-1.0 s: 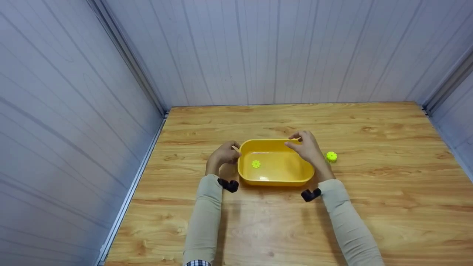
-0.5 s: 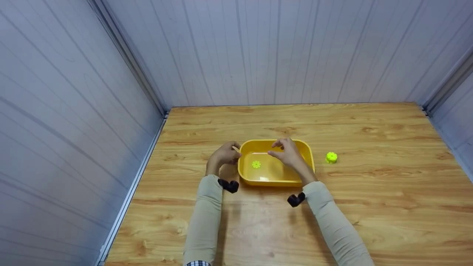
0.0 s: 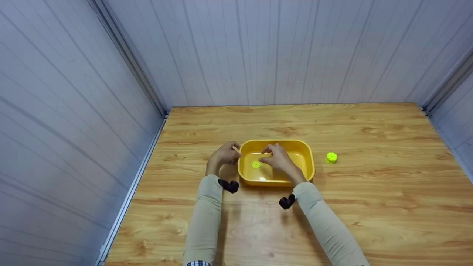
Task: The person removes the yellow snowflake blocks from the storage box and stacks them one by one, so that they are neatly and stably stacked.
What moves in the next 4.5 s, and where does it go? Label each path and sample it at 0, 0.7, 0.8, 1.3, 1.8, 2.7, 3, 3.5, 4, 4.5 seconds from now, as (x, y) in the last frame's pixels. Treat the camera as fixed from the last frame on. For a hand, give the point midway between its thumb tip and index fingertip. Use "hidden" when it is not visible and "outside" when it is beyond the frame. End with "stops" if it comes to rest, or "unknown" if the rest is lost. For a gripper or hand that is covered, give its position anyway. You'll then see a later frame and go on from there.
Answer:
yellow snowflake block: (256, 165) (256, 165) (256, 164) (258, 166) (257, 168) (267, 154) (276, 148) (300, 140) (323, 143) (331, 153)
right hand: (258, 155) (254, 162) (254, 163) (257, 166) (256, 164) (268, 151) (278, 145) (302, 138) (325, 140) (333, 151)

